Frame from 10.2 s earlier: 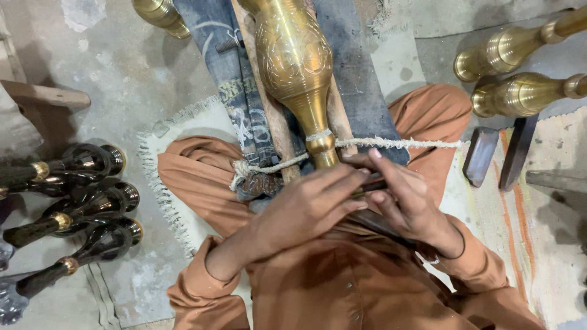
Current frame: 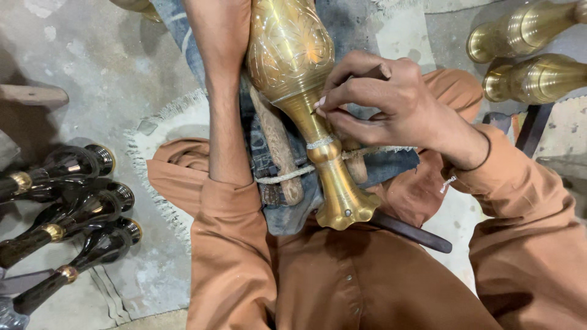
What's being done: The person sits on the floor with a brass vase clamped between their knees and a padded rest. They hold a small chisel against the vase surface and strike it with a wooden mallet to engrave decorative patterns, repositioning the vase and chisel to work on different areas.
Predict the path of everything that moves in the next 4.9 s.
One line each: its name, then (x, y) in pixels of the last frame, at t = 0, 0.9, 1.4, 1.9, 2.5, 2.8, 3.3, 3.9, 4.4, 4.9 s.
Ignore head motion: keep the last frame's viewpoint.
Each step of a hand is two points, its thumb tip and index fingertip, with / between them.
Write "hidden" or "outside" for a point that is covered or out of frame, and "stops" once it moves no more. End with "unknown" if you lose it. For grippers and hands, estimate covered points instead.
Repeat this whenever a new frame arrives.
engraved brass vase: hidden (288, 71) (281, 76) stops
small metal chisel: (356, 88) (368, 97) (351, 102) (348, 98) (349, 98) (349, 99) (349, 100) (351, 106) (353, 107) (354, 111)
right hand: (329, 110)/(328, 104) (353, 107)/(367, 94) (336, 110)/(350, 94) (335, 103)/(343, 97) (336, 103)/(343, 97) (336, 105)/(344, 98) (336, 105)/(344, 99) (337, 110)/(347, 105) (336, 113)/(346, 108) (335, 116)/(346, 111)

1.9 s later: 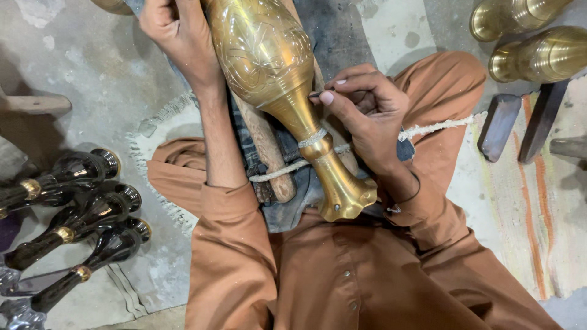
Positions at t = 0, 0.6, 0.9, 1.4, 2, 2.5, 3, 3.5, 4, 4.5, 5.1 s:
small metal chisel: (343, 89) (343, 89) (344, 90) (344, 90) (347, 96) (348, 98) (349, 101) (355, 109) (356, 117) (355, 101) (350, 86)
right hand: (330, 95)/(337, 88) (330, 94)/(337, 88) (331, 97)/(339, 89) (331, 97)/(339, 90) (333, 102)/(342, 95) (331, 105)/(341, 99) (330, 108)/(341, 102) (332, 116)/(341, 111) (329, 120)/(337, 119) (335, 112)/(344, 102) (332, 95)/(340, 88)

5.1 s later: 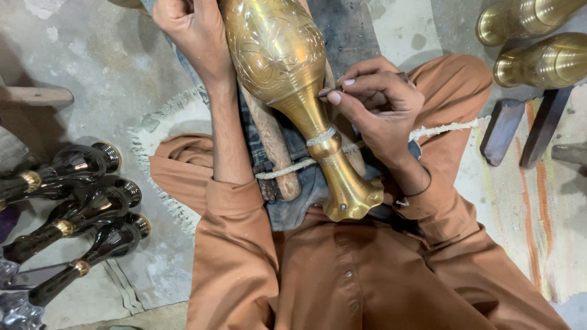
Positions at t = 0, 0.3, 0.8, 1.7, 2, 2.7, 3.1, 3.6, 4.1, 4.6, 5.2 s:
small metal chisel: (356, 86) (357, 86) (356, 87) (356, 85) (357, 94) (356, 94) (357, 100) (360, 104) (360, 111) (358, 116) (352, 96)
right hand: (337, 95)/(345, 88) (336, 95)/(346, 86) (336, 95)/(347, 87) (337, 94)/(348, 85) (336, 100)/(347, 93) (336, 101)/(346, 93) (333, 108)/(344, 101) (332, 110)/(342, 105) (331, 115)/(341, 110) (328, 120)/(336, 116) (328, 128)/(323, 113)

